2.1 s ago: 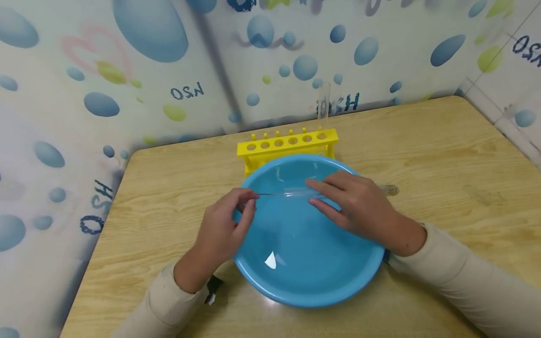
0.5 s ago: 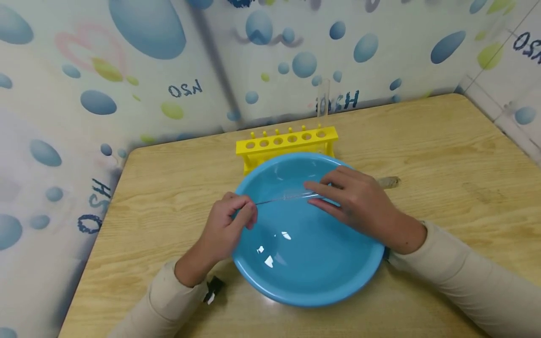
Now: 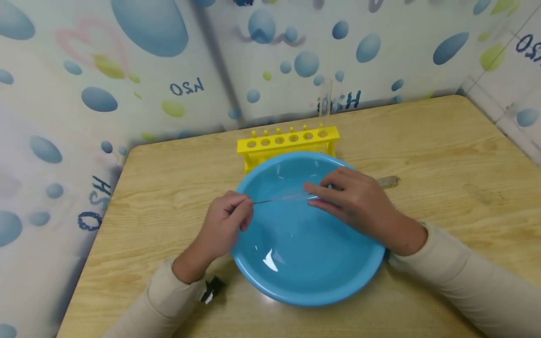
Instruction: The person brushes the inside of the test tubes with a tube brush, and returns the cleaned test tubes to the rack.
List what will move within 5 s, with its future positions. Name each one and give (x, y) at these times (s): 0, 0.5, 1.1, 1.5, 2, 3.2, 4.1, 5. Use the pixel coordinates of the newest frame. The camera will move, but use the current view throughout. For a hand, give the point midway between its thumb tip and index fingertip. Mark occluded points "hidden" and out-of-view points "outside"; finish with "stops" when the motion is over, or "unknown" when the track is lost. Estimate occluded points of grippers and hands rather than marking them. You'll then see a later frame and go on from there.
wire-handled tube brush: (320, 192) (317, 193) (319, 194) (320, 196) (322, 196) (318, 197) (295, 197) (267, 197)
left hand: (243, 212) (243, 208) (255, 205) (257, 206) (256, 212) (247, 214) (225, 208) (195, 206)

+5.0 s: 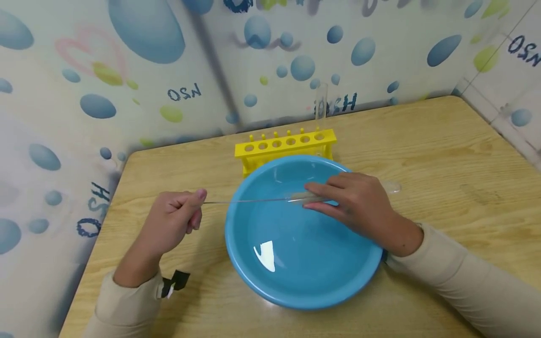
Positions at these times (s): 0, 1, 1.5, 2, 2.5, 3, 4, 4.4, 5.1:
wire-handled tube brush: (265, 200) (255, 192) (260, 197) (291, 199) (311, 195) (319, 194) stops
left hand: (193, 210) (192, 199) (194, 206) (222, 219) (239, 216) (248, 215) (257, 199) (258, 199) (250, 206)

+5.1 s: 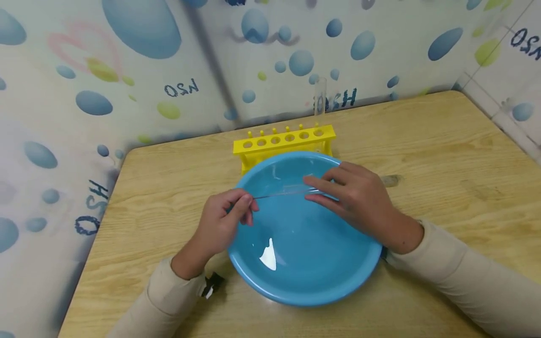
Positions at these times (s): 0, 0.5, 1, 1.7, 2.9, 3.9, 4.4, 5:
wire-handled tube brush: (318, 190) (319, 189) (316, 189) (296, 188) (282, 191) (278, 191) (263, 190) (254, 188)
left hand: (248, 204) (249, 208) (241, 209) (225, 200) (213, 198) (211, 199) (190, 198) (183, 191)

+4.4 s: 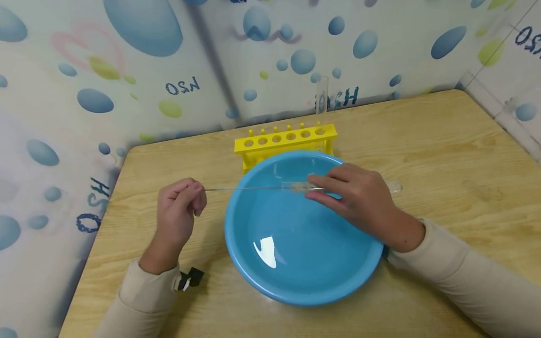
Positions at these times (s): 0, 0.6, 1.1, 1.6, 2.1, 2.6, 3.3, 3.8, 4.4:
wire-handled tube brush: (264, 189) (255, 186) (253, 192) (274, 193) (305, 193) (324, 192) (321, 190) (317, 191) (323, 188)
left hand: (191, 196) (184, 190) (183, 200) (205, 204) (235, 202) (251, 203) (245, 200) (242, 200) (254, 186)

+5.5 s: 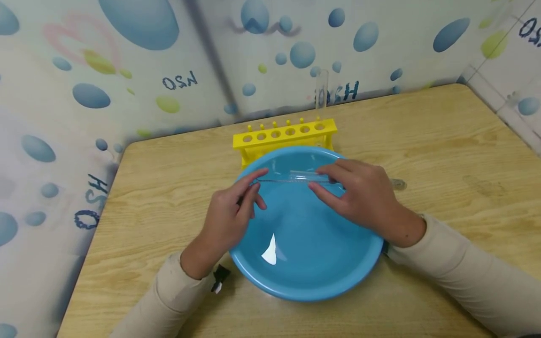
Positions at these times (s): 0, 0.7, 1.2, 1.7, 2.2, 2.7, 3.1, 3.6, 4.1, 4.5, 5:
left hand: (259, 181) (260, 181) (260, 180) (259, 184) (258, 200) (242, 199) (249, 203) stops

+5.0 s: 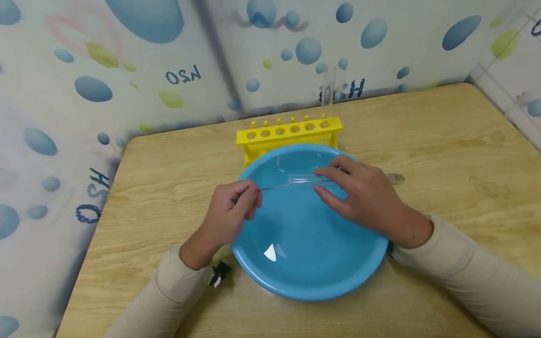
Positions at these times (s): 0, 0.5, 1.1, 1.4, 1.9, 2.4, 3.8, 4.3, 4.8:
clear glass test tube: (346, 179) (347, 175) (350, 176) (351, 179) (353, 179) (358, 179) (345, 181) (350, 179) (353, 181)
wire-handled tube brush: (325, 182) (326, 180) (329, 177) (330, 181) (333, 182) (339, 182) (304, 184) (310, 184) (312, 183)
left hand: (252, 198) (250, 194) (260, 185) (260, 186) (264, 185) (268, 192) (228, 191) (235, 193) (238, 196)

